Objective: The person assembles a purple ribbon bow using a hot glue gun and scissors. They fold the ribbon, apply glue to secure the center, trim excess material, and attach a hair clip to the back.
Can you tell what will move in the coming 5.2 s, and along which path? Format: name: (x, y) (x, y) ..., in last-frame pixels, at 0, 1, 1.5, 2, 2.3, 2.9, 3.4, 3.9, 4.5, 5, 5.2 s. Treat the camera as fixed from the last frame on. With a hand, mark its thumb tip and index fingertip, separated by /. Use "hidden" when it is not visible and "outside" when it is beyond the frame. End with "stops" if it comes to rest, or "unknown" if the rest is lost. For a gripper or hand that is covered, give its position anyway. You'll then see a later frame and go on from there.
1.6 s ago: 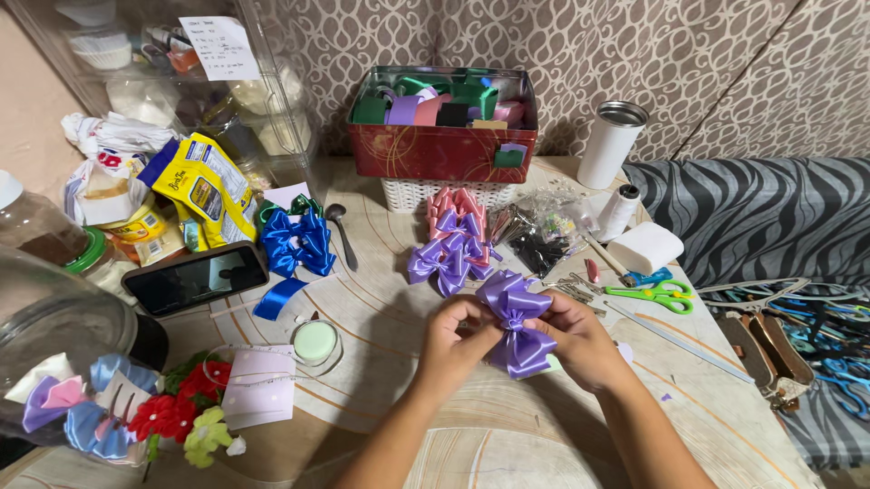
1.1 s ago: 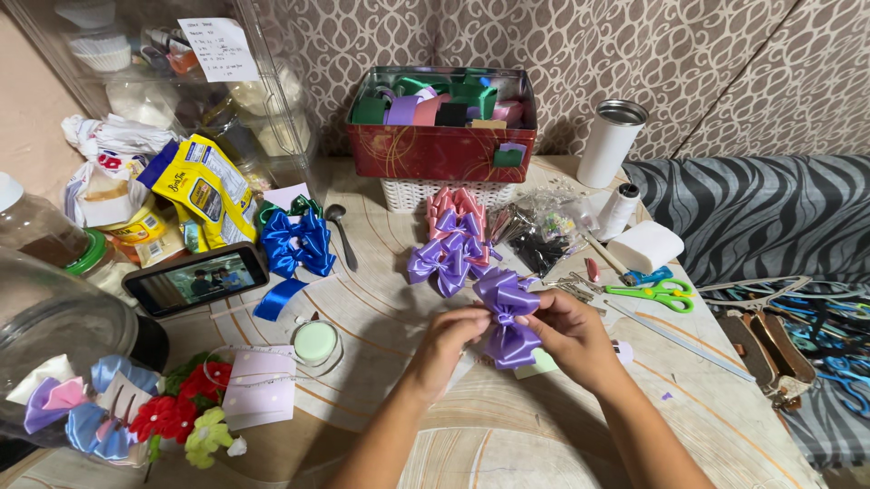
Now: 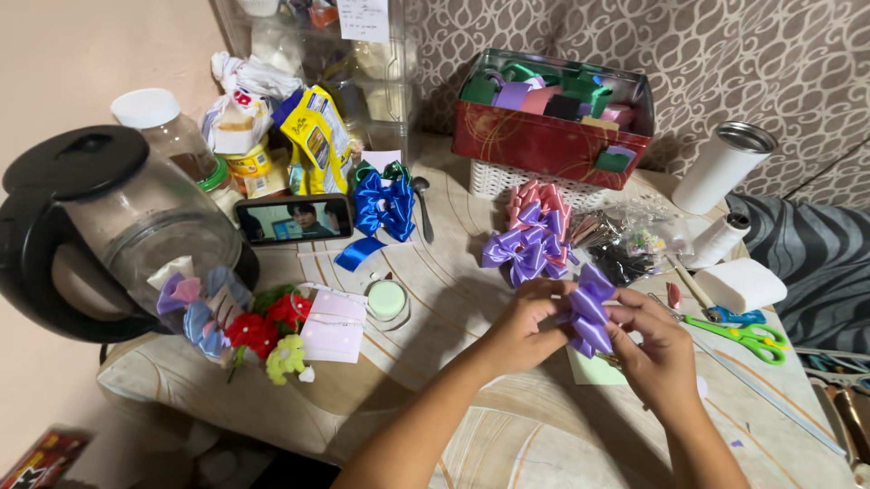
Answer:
purple satin ribbon bow: (589, 311) (632, 334) (624, 337) (611, 340) (607, 322) (580, 319) (578, 312) (561, 308) (567, 315) (587, 313) (588, 319)
white hot glue gun: (700, 387) (700, 387) (700, 387) (700, 387) (700, 387) (700, 387) (700, 387) (700, 387) (700, 387) (677, 386) (678, 388)
left hand: (576, 333)/(584, 310) (568, 321)/(572, 311) (578, 330)/(573, 324) (569, 325)/(566, 326) (578, 333)/(570, 309) (569, 341)/(568, 306) (570, 336)/(572, 293) (556, 330)/(559, 279) (562, 341)/(566, 300) (577, 327)/(582, 311) (580, 329)/(582, 316)
right hand: (606, 327)/(600, 312) (624, 353)/(628, 317) (623, 347)/(618, 321) (616, 349)/(607, 325) (613, 338)/(608, 315) (597, 338)/(598, 326) (598, 329)/(598, 313) (596, 341)/(602, 313) (590, 344)/(597, 326) (670, 424)/(708, 409) (680, 419)/(698, 405)

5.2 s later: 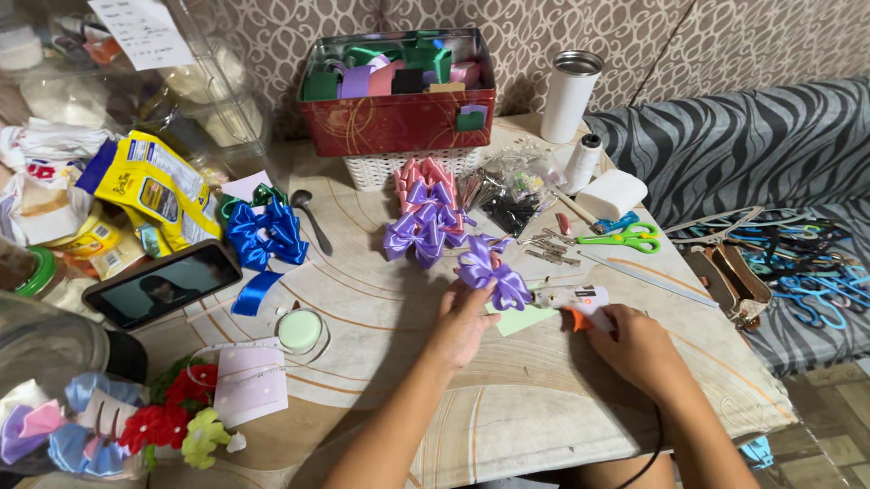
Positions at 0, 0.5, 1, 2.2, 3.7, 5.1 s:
purple satin ribbon bow: (492, 274) (506, 307) (507, 321) (502, 324) (492, 294) (499, 305)
white hot glue gun: (586, 304) (666, 305) (634, 311) (625, 308) (584, 304) (598, 308)
left hand: (487, 287)/(487, 273) (498, 325)/(499, 292) (517, 332)/(506, 309) (521, 341)/(501, 317) (491, 305)/(488, 282) (501, 314)/(495, 294)
right hand: (594, 331)/(605, 313) (637, 350)/(656, 306) (604, 338)/(628, 301) (600, 335)/(625, 287) (576, 329)/(597, 287) (523, 349)/(521, 313)

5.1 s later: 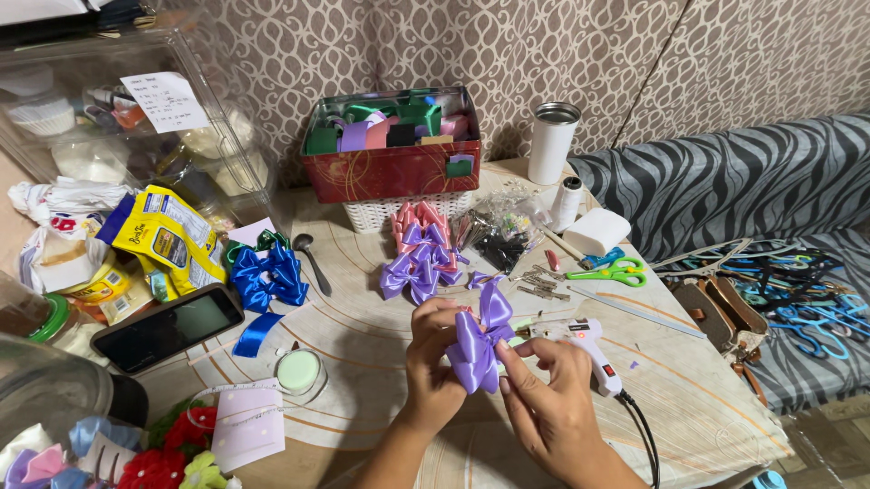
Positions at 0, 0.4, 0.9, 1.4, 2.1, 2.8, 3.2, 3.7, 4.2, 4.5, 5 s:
purple satin ribbon bow: (480, 340) (478, 338) (469, 334) (445, 322) (442, 285) (455, 258) (483, 272) (479, 290) (446, 324) (442, 327) (391, 290)
left hand: (483, 349)/(476, 329) (478, 351)/(478, 330) (467, 350)/(473, 329) (452, 335)/(446, 320) (445, 300)/(443, 283) (459, 279)/(456, 258) (489, 290)/(484, 268) (481, 310)/(471, 280) (453, 341)/(442, 316) (447, 341)/(438, 318) (392, 302)/(395, 293)
right hand: (506, 383)/(500, 347) (508, 382)/(497, 345) (503, 367)/(485, 336) (475, 352)/(454, 322) (464, 307)/(450, 285) (477, 281)/(464, 263) (502, 292)/(488, 275) (511, 306)/(512, 281) (470, 333)/(463, 320) (465, 335)/(456, 321) (606, 252)/(606, 258)

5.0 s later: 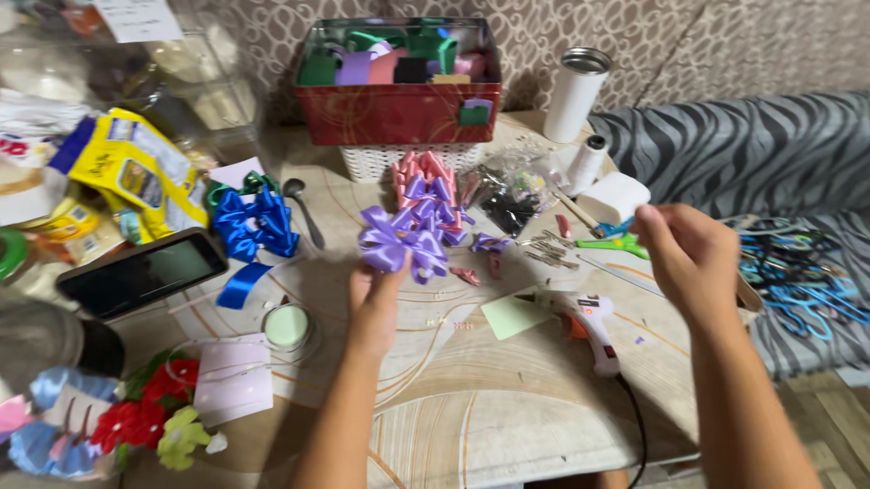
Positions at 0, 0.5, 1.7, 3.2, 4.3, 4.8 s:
purple satin ribbon bow: (402, 246) (416, 246) (447, 270) (432, 265) (419, 245) (423, 249)
green scissors: (614, 244) (615, 246) (469, 282) (491, 278) (485, 389) (485, 389)
blue lighter: (616, 227) (616, 227) (616, 227) (616, 227) (601, 225) (604, 213)
left hand: (404, 259)/(406, 250) (418, 260)/(418, 248) (450, 286)/(447, 251) (434, 277)/(436, 263) (407, 254)/(411, 249) (418, 255)/(424, 251)
right hand: (638, 220)/(636, 227) (643, 254)/(637, 245) (488, 326)/(494, 287) (491, 309)/(492, 291) (616, 235)/(610, 224) (606, 226)/(612, 211)

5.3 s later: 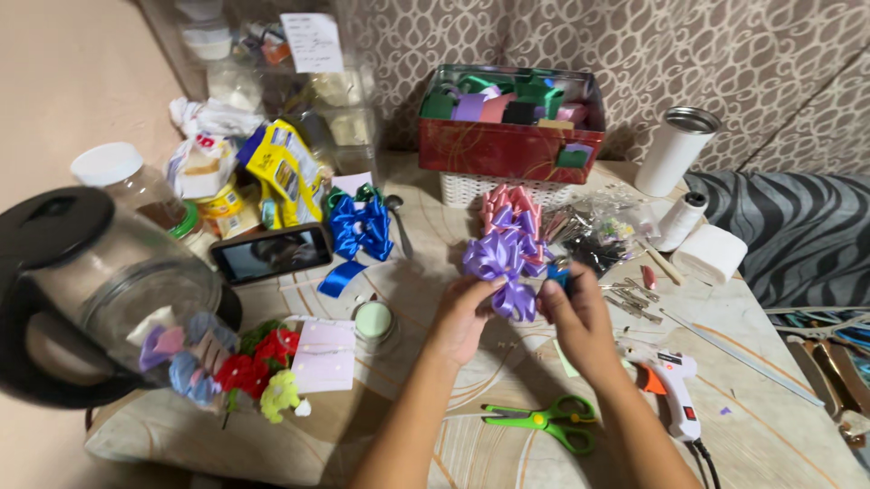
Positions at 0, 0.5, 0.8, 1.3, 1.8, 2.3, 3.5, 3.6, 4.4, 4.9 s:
purple satin ribbon bow: (500, 276) (510, 288) (514, 289) (524, 299) (527, 298) (526, 297) (523, 286) (524, 286) (524, 288) (515, 278)
blue lighter: (557, 274) (588, 280) (573, 295) (566, 296) (566, 300) (577, 300) (616, 289) (615, 291) (644, 284) (697, 259)
left hand: (496, 281)/(501, 274) (506, 289)/(511, 281) (508, 290)/(515, 283) (512, 294)/(518, 295) (520, 299)/(523, 299) (519, 299)/(522, 299) (522, 302)/(519, 284) (524, 305)/(522, 282) (526, 302)/(524, 279) (517, 297)/(514, 276)
right hand: (548, 283)/(550, 269) (563, 280)/(564, 272) (580, 274)/(551, 297) (567, 283)/(548, 290) (560, 289)/(549, 295) (563, 292)/(552, 296) (543, 297)/(543, 287) (541, 300)/(542, 291) (555, 284)/(589, 239) (650, 270)/(673, 258)

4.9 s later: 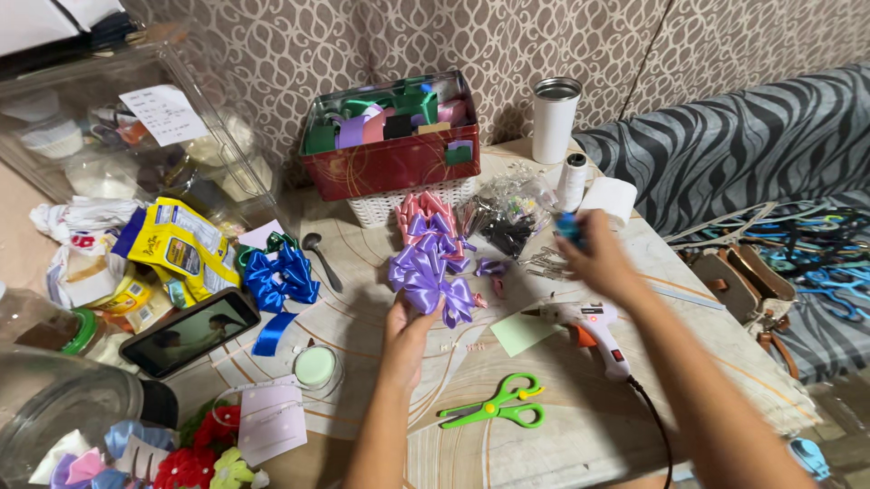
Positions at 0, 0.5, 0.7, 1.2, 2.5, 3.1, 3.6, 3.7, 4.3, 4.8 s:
purple satin ribbon bow: (435, 285) (490, 302) (490, 301) (446, 289) (423, 288) (423, 288) (425, 288) (426, 289) (413, 283) (446, 297)
white hot glue gun: (590, 322) (590, 322) (590, 326) (593, 250) (526, 269) (525, 270) (527, 269) (526, 268) (563, 289) (566, 310)
blue lighter: (570, 228) (633, 276) stops
left hand: (440, 304)/(434, 284) (484, 314)/(485, 301) (487, 315)/(484, 303) (451, 300)/(449, 288) (436, 308)/(418, 291) (433, 305)/(417, 291) (432, 306)/(420, 294) (433, 305)/(421, 294) (419, 296)/(413, 289) (448, 312)/(444, 297)
right hand: (559, 241)/(576, 225) (616, 292)/(648, 274) (592, 359)/(622, 335) (607, 286)/(598, 269) (512, 292)/(544, 234) (514, 293)/(549, 235) (512, 292)/(545, 235) (508, 290)/(546, 235) (561, 313)/(590, 302) (571, 309)/(585, 296)

